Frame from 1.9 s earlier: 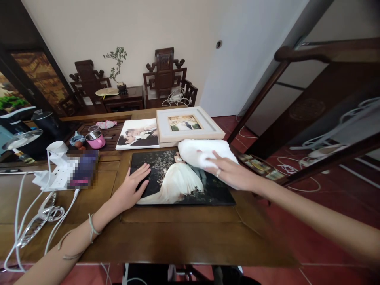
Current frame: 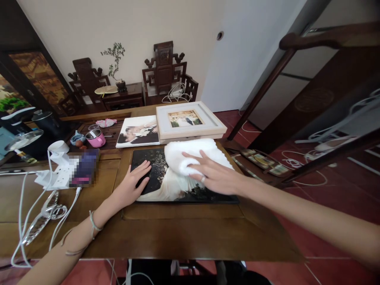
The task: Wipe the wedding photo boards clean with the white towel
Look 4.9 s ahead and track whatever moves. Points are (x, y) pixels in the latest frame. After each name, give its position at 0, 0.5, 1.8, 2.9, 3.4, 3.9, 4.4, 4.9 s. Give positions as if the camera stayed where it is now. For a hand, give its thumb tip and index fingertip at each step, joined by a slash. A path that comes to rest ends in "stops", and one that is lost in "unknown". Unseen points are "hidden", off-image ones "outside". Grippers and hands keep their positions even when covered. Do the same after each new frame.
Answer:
white folded towel: (196, 158) (193, 171) (182, 171) (185, 182) (154, 150) (205, 152) (204, 173) (200, 169)
left hand: (148, 178)/(154, 167) (148, 178)/(154, 167) (146, 177)/(152, 164) (144, 174)/(147, 161) stops
right hand: (188, 177)/(183, 176) (188, 192)/(181, 193) (179, 197)/(168, 196) (187, 207)/(179, 208) (140, 153)/(135, 156) (197, 165)/(191, 164) (203, 197)/(201, 201) (195, 192)/(192, 194)

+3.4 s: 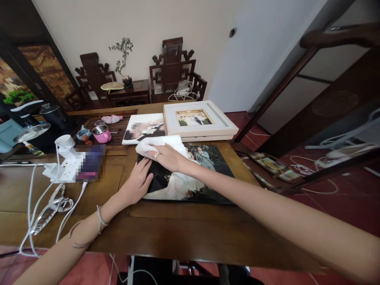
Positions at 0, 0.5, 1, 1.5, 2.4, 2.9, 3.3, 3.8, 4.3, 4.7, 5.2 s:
white folded towel: (163, 148) (216, 153) (214, 174) (210, 170) (201, 191) (180, 149) (193, 204) (178, 153) (193, 184) (174, 167) (190, 167)
left hand: (152, 174)/(154, 160) (150, 173)/(154, 160) (151, 173)/(155, 159) (150, 172)/(155, 160) (150, 173)/(154, 160) (150, 173)/(155, 160) (149, 172)/(154, 160) (150, 173)/(154, 159) (149, 173)/(154, 160) (146, 164)/(147, 149) (151, 173)/(155, 161)
right hand: (149, 150)/(143, 153) (207, 165)/(199, 164) (213, 199)/(210, 202) (204, 193)/(200, 195) (194, 218)/(186, 220) (169, 165)/(163, 162) (191, 235)/(175, 235) (167, 171)/(160, 165) (190, 213)/(179, 212) (167, 192)/(157, 189) (181, 185)/(174, 184)

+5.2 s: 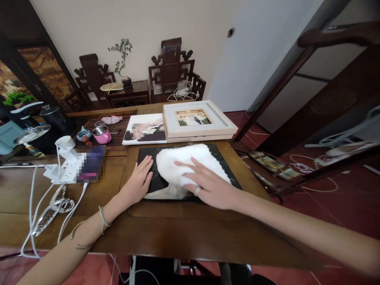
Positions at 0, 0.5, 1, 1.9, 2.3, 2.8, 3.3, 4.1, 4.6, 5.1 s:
white folded towel: (191, 166) (163, 150) (219, 154) (209, 153) (215, 197) (202, 160) (206, 165) (204, 183) (196, 168) (185, 158)
right hand: (182, 184)/(175, 184) (151, 149)/(149, 154) (212, 168)/(207, 170) (207, 171)/(206, 176) (223, 227)/(208, 228) (207, 184)/(191, 183) (209, 190)/(192, 187) (210, 211)/(193, 210) (195, 193)/(178, 190) (183, 177)/(168, 172)

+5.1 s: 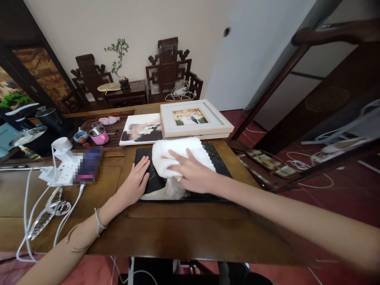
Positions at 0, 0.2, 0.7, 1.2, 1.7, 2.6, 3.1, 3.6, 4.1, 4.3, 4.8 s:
white folded towel: (181, 158) (178, 150) (191, 203) (175, 151) (190, 200) (191, 167) (153, 151) (215, 150) (225, 193) (212, 165) (209, 170)
right hand: (179, 177)/(164, 172) (174, 168)/(161, 163) (190, 238)/(173, 233) (168, 168)/(156, 161) (189, 233)/(171, 229) (190, 186)/(176, 186) (146, 153)/(134, 151) (210, 149)/(201, 149) (234, 226)/(227, 229) (216, 188)/(207, 188) (218, 195)/(203, 194)

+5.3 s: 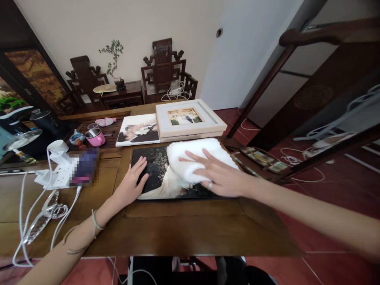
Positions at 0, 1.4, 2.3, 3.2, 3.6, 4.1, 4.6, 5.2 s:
white folded towel: (199, 160) (201, 188) (189, 198) (184, 205) (167, 153) (184, 198) (172, 162) (184, 165)
left hand: (148, 174)/(151, 161) (147, 175)/(150, 161) (143, 173)/(148, 161) (142, 174)/(146, 161) (143, 173)/(147, 160) (143, 173)/(147, 160) (142, 169)/(144, 155) (146, 173)/(151, 161)
right hand: (205, 182)/(192, 181) (204, 220)/(191, 219) (183, 233)/(170, 227) (183, 238)/(171, 235) (160, 168)/(152, 164) (181, 231)/(169, 229) (162, 185)/(153, 178) (182, 180)/(171, 180)

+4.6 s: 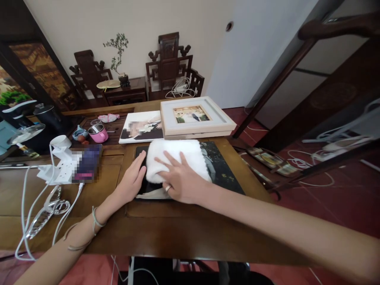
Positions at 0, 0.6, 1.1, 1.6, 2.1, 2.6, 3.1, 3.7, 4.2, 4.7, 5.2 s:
white folded towel: (177, 162) (190, 165) (164, 147) (221, 168) (205, 154) (210, 172) (205, 154) (213, 200) (188, 150) (193, 186) (181, 159)
left hand: (145, 167)/(147, 153) (150, 172)/(155, 159) (149, 171)/(154, 161) (149, 170)/(151, 158) stops
right hand: (166, 185)/(156, 177) (188, 180)/(176, 180) (155, 151)/(145, 152) (221, 195)/(214, 197) (206, 175)/(196, 176) (218, 200)/(205, 201) (209, 174)/(200, 177) (227, 236)/(207, 235) (184, 170)/(172, 167) (195, 219)/(182, 219) (177, 180)/(164, 176)

